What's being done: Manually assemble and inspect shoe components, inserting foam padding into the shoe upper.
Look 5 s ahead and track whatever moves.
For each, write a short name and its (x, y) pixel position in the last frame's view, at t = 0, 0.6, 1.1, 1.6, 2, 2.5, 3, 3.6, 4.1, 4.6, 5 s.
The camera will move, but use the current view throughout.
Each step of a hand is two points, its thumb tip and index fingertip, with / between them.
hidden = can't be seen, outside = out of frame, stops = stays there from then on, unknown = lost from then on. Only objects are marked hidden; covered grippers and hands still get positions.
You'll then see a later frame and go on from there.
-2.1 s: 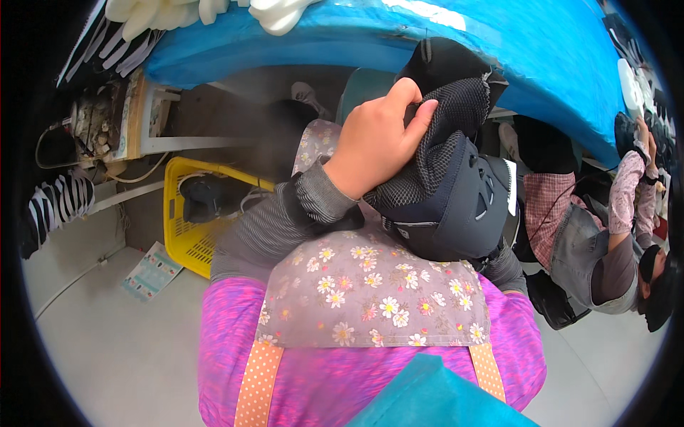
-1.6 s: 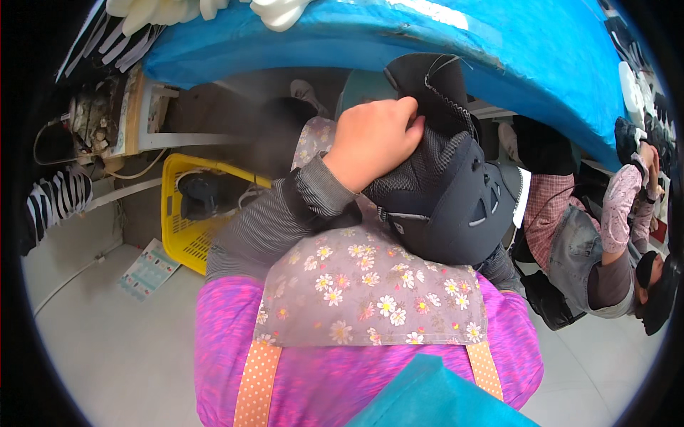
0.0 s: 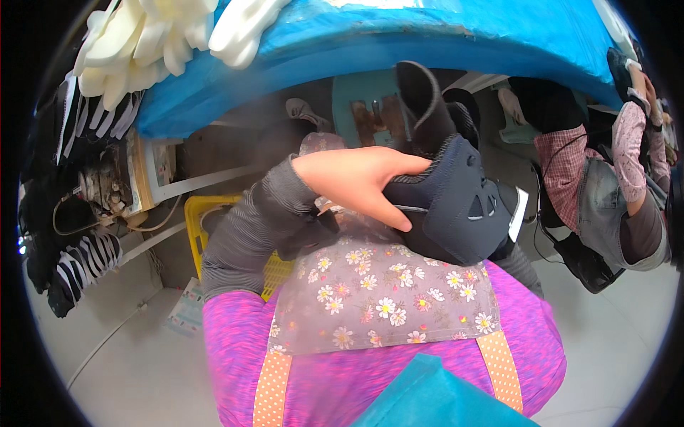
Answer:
dark navy shoe upper with black lining: (454, 184) (454, 184) (430, 182) (385, 89) (361, 64) (371, 72) (364, 56) (346, 79) (369, 76) (395, 110) (386, 150)
left hand: (410, 227)/(442, 185) (403, 238)/(435, 207) (374, 233)/(399, 209) (288, 180)/(351, 86) (248, 192)/(310, 44) (283, 216)/(304, 53) (286, 202)/(266, 39) (333, 246)/(310, 87) (303, 139)/(324, 81) (332, 184)/(344, 95) (332, 201)/(364, 166)
right hand: (450, 202)/(437, 167) (441, 184)/(427, 149) (449, 194)/(441, 163) (460, 96)/(474, 58) (455, 89)/(452, 57) (401, 185)/(433, 173) (403, 141)/(424, 151) (362, 142)/(339, 90) (384, 147)/(409, 142) (409, 148)/(408, 129) (387, 192)/(395, 181)

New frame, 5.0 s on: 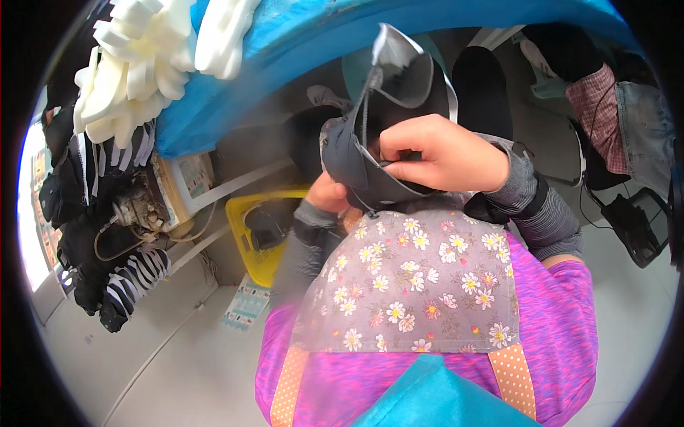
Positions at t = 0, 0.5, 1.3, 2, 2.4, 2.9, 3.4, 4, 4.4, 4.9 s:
dark navy shoe upper with black lining: (387, 126) (403, 135) (408, 127) (416, 132) (415, 127) (414, 122) (417, 122) (427, 128) (430, 118) (435, 118)
left hand: (340, 190)/(375, 145) (351, 146)/(367, 111) (358, 138)/(370, 100) (376, 161)/(396, 113) (367, 146)/(375, 103) (372, 141)/(378, 98) (370, 145)/(378, 103) (383, 162)/(401, 118) (383, 136)/(391, 95) (387, 131)/(396, 92)
right hand: (390, 173)/(398, 159) (370, 175)/(385, 169) (386, 161)/(391, 160) (404, 145)/(403, 138) (416, 162)/(417, 162) (400, 155)/(414, 153) (412, 156)/(410, 150) (413, 131)/(410, 127) (419, 168)/(416, 159) (423, 167)/(417, 161)

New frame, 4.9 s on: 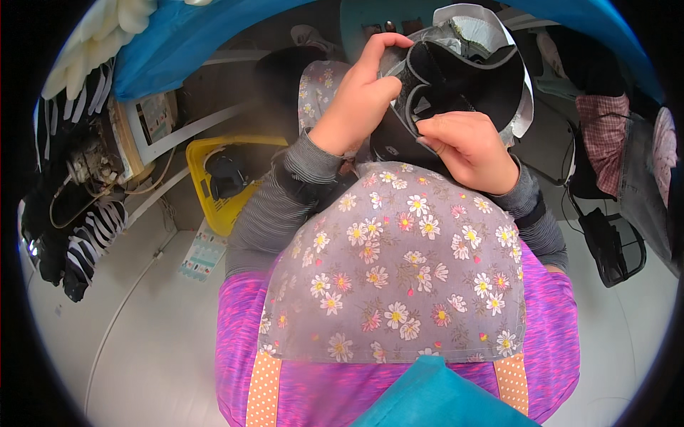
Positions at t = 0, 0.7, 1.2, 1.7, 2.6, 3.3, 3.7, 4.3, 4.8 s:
dark navy shoe upper with black lining: (451, 88) (452, 87) (451, 91) (453, 84) (427, 124) (430, 125) (426, 124) (419, 132) (419, 127)
left hand: (389, 89)/(408, 46) (387, 92)/(404, 50) (391, 87)/(406, 48) (406, 74)/(376, 37) (341, 136)/(347, 78) (349, 135)/(361, 75) (351, 126)/(354, 77) (354, 125)/(353, 100) (344, 125)/(358, 92)
right hand: (425, 140)/(420, 132) (430, 130)/(425, 118) (426, 145)/(423, 137) (407, 125)/(432, 128) (386, 152)/(388, 147) (374, 117)/(391, 112) (381, 113)/(398, 109) (376, 120)/(389, 111) (390, 126)/(397, 120)

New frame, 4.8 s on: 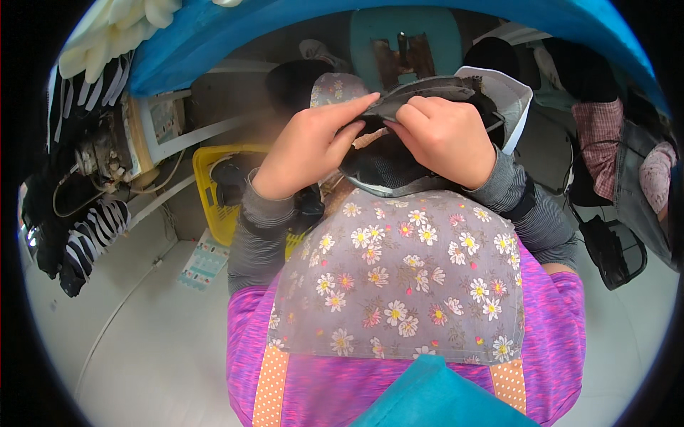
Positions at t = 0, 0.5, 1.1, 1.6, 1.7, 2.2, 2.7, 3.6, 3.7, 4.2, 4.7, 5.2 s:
dark navy shoe upper with black lining: (430, 130) (425, 128) (418, 128) (419, 130) (415, 125) (401, 121) (395, 113) (388, 96) (385, 76) (257, 63) (297, 157) (306, 143)
left hand: (360, 127)/(375, 97) (367, 112)/(369, 103) (368, 107)/(369, 91) (361, 114)/(380, 96) (356, 111)/(375, 90) (374, 103)/(372, 84) (376, 102)/(383, 84) (371, 86)/(345, 75) (332, 55)/(312, 68) (272, 124)/(293, 119) (281, 151)/(268, 134) (300, 140)/(285, 144)
right hand: (403, 129)/(410, 123) (401, 109)/(418, 99) (406, 114)/(423, 105) (404, 140)/(414, 127) (412, 118)/(424, 114) (401, 92)/(420, 87) (431, 73)/(449, 66) (418, 44)/(416, 14) (450, 6)/outside (372, 47)/outside (358, 115)/(347, 109) (368, 116)/(358, 103)

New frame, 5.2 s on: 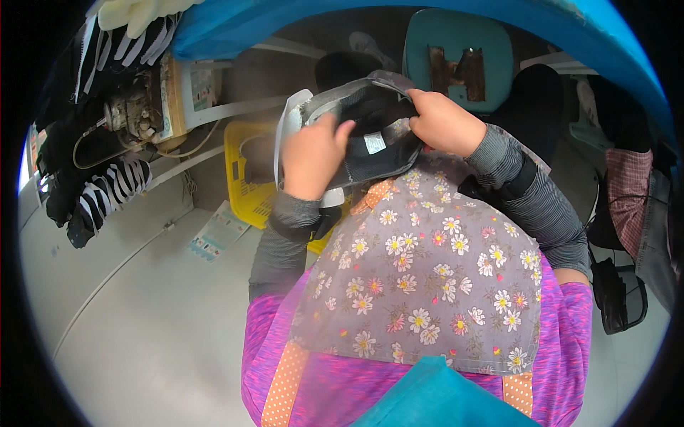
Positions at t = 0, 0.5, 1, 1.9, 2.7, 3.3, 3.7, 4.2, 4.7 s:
left hand: (345, 133)/(330, 134) (373, 125)/(353, 130) (350, 97)/(338, 94) (380, 115)/(353, 106) (388, 117)/(380, 115) (387, 116)/(375, 114) (384, 101)/(373, 102) (380, 98)/(363, 101) (373, 96)/(354, 101)
right hand: (418, 122)/(409, 107) (414, 122)/(407, 101) (413, 124)/(405, 111) (413, 119)/(401, 108) (409, 114)/(408, 111) (401, 112)/(404, 108) (403, 102)/(392, 89) (394, 108)/(389, 92) (381, 100)/(380, 91)

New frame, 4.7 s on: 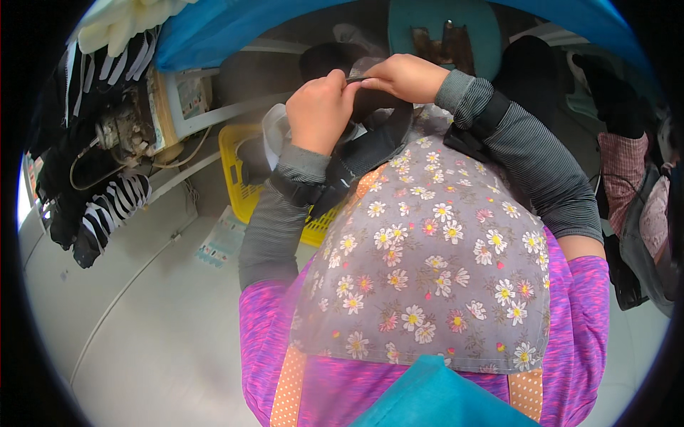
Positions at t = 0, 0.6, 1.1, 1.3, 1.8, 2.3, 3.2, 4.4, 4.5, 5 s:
dark navy shoe upper with black lining: (342, 128) (344, 128) (341, 122) (339, 122) (340, 120) (335, 122) (331, 115) (164, 58) (155, 77) (176, 67)
left hand: (357, 83)/(339, 91) (351, 83)/(327, 89) (344, 109)/(329, 115) (331, 97)/(315, 100) (324, 90)/(307, 90) (315, 93)/(292, 95) (297, 108)/(282, 111) (219, 13)/outside (211, 22)/outside (234, 30)/outside
right hand: (366, 86)/(365, 78) (360, 91)/(365, 79) (355, 76)/(352, 70) (354, 75)/(349, 70) (356, 81)/(358, 75) (344, 87)/(346, 76) (326, 79)/(336, 68) outside outside outside

